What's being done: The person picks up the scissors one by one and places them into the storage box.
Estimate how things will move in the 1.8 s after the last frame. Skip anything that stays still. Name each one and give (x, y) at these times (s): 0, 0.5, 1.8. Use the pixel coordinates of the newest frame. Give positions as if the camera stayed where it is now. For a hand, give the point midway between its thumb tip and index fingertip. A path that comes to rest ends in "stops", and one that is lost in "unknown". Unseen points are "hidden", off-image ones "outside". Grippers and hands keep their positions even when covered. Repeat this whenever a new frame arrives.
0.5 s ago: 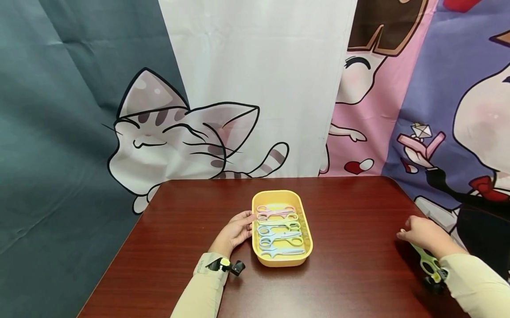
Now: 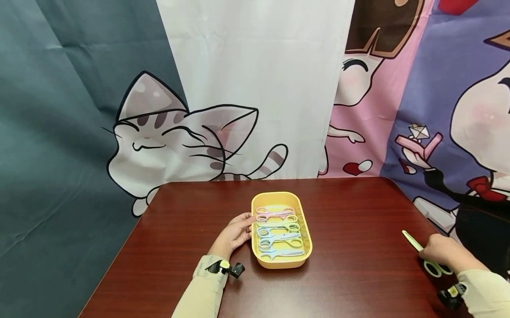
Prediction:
pale yellow-green scissors: (408, 243) (395, 230) (281, 244)

